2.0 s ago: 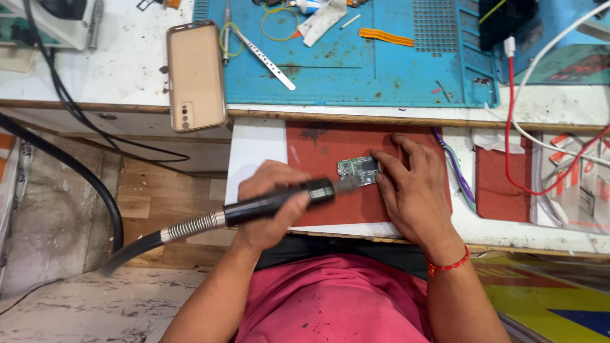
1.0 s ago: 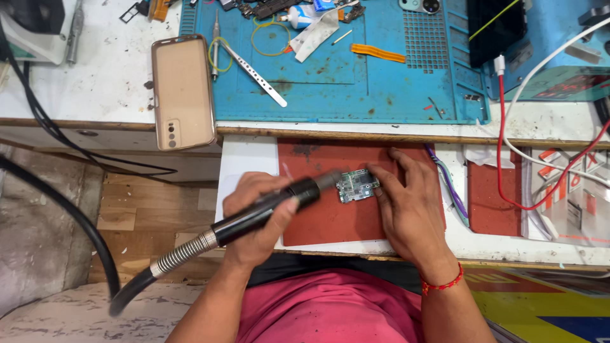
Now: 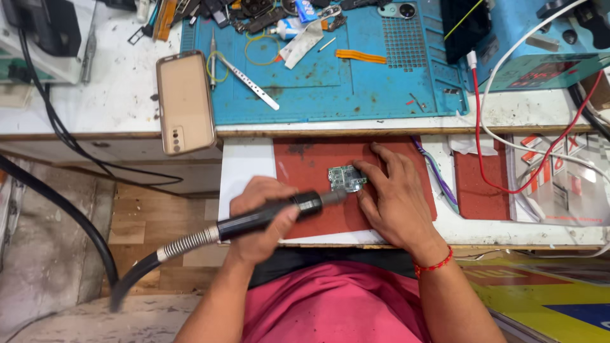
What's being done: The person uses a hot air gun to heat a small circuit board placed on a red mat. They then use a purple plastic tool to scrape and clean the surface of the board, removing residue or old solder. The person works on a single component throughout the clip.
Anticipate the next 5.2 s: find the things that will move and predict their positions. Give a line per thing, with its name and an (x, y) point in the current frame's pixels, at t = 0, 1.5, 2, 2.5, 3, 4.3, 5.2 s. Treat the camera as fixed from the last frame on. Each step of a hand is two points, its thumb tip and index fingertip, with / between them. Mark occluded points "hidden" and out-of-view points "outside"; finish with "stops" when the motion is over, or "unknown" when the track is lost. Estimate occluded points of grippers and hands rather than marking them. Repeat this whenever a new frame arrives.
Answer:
small green circuit board: (347, 177) (344, 183) (343, 182) (345, 182) (348, 180) (352, 178) (341, 188)
left hand: (295, 210)/(291, 196) (304, 215)/(298, 197) (309, 215)/(303, 198) (313, 213)/(303, 194) (294, 204)/(288, 191) (291, 203)/(284, 188) (292, 196)/(285, 184)

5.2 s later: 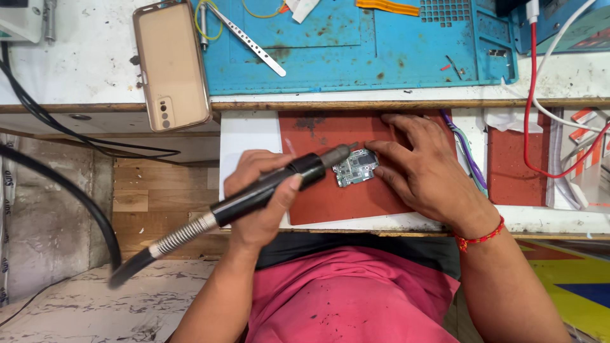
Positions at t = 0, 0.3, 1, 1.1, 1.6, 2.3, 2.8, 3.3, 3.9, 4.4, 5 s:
small green circuit board: (356, 168) (362, 157) (368, 152) (368, 152) (360, 162) (354, 162) stops
left hand: (298, 179)/(291, 163) (307, 193)/(299, 170) (290, 186)/(283, 167) (303, 194)/(297, 175) (304, 187)/(295, 172) (297, 189)/(292, 172) (288, 180)/(281, 164) (285, 175)/(279, 161) (301, 189)/(294, 169) (301, 191)/(294, 170) (293, 189)/(287, 173)
right hand: (378, 171)/(370, 143) (387, 163)/(380, 134) (390, 159)/(386, 131) (390, 159)/(386, 131) (383, 166)/(376, 141) (377, 168)/(369, 138) stops

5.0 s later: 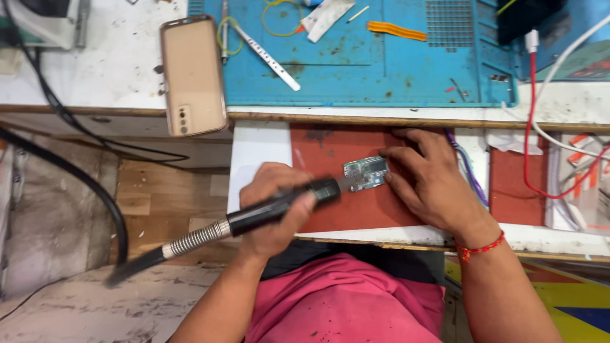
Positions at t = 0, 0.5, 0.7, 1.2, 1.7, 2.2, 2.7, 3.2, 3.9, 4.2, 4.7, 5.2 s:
black hot air gun: (269, 210) (261, 212) (278, 218) (268, 209) (263, 206) (261, 208) (258, 211) (263, 212) (267, 216) (275, 223) (274, 221) (266, 215)
small green circuit board: (366, 172) (368, 170) (364, 175) (360, 183) (364, 181) (368, 174) (371, 177) (374, 177) (366, 185) (363, 180) (362, 182) (364, 176)
left hand: (310, 198)/(304, 182) (302, 194)/(296, 181) (323, 212)/(316, 191) (313, 195)/(304, 180) (305, 190)/(298, 173) (305, 191)/(297, 176) (299, 199)/(294, 182) (305, 199)/(298, 180) (312, 204)/(305, 187) (321, 217)/(314, 193) (321, 212)/(311, 191) (311, 199)/(300, 182)
right hand: (390, 177)/(385, 150) (391, 179)/(387, 151) (387, 184)/(383, 159) (382, 189)/(377, 165) (386, 187)/(381, 163) (379, 197)/(376, 157) (384, 194)/(376, 160) (387, 192)/(386, 155) (388, 188)/(381, 163) (387, 186)/(381, 161) (386, 187)/(381, 160) (388, 183)/(386, 157)

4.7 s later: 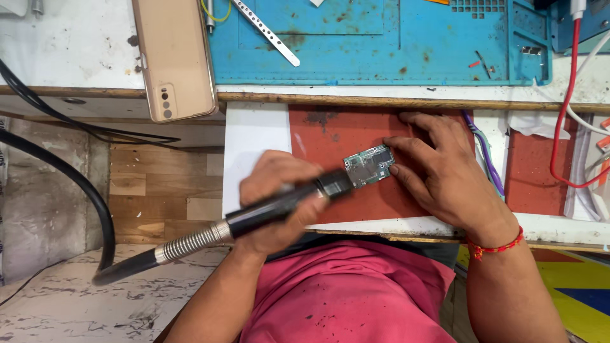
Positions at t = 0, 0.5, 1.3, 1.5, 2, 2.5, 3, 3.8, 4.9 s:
black hot air gun: (273, 209) (264, 202) (260, 197) (256, 194) (258, 197) (273, 204) (272, 207) (255, 199) (267, 208)
small green circuit board: (369, 165) (371, 158) (377, 153) (376, 151) (373, 155) (372, 159) (368, 163) (376, 157) (366, 163)
left hand: (324, 199)/(314, 176) (313, 185)/(302, 166) (308, 180)/(300, 161) (301, 173)/(291, 157) (308, 182)/(300, 163) (323, 198)/(316, 172) (324, 198)/(313, 173) (301, 180)/(292, 161) (315, 198)/(307, 177)

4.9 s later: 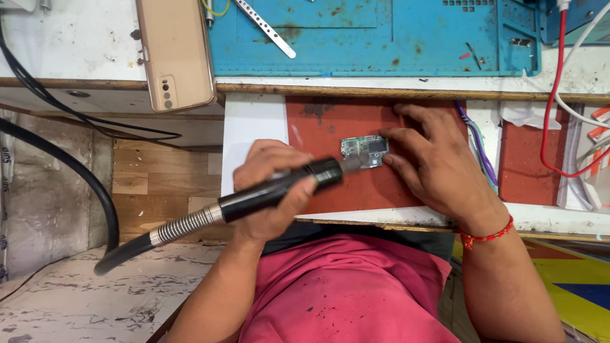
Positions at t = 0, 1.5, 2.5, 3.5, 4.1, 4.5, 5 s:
black hot air gun: (266, 193) (259, 189) (266, 184) (251, 181) (267, 197) (263, 185) (259, 183)
small green circuit board: (364, 152) (372, 149) stops
left hand: (313, 183)/(305, 164) (305, 174)/(300, 157) (309, 174)/(303, 156) (292, 162)/(286, 147) (317, 188)/(308, 167) (310, 176)/(301, 157) (307, 172)/(300, 153)
right hand: (390, 160)/(387, 131) (394, 156)/(391, 131) (394, 158)/(394, 131) (398, 158)/(395, 130) (400, 155)/(397, 125) stops

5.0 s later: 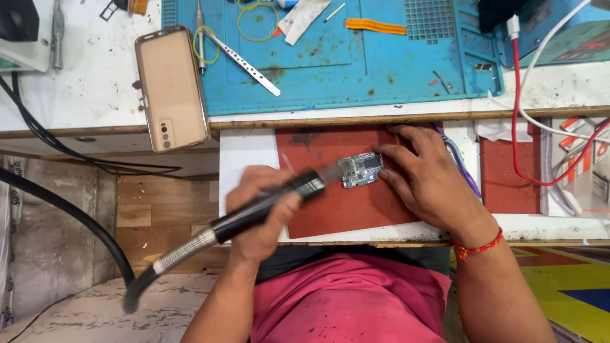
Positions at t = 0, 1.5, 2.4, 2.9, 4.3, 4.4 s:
black hot air gun: (253, 212) (251, 210) (250, 209) (245, 210) (230, 232) (225, 240)
small green circuit board: (360, 170) (358, 170) (357, 171) (357, 170) (337, 180) (336, 180)
left hand: (297, 198)/(289, 181) (290, 194)/(282, 175) (292, 192)/(284, 174) (288, 191)/(280, 175) (268, 210)/(259, 200) (269, 218)/(263, 205)
right hand: (384, 175)/(379, 148) (382, 175)/(375, 148) (380, 176)/(372, 151) (379, 174)/(375, 148) (356, 194)/(334, 161) (354, 192)/(336, 160)

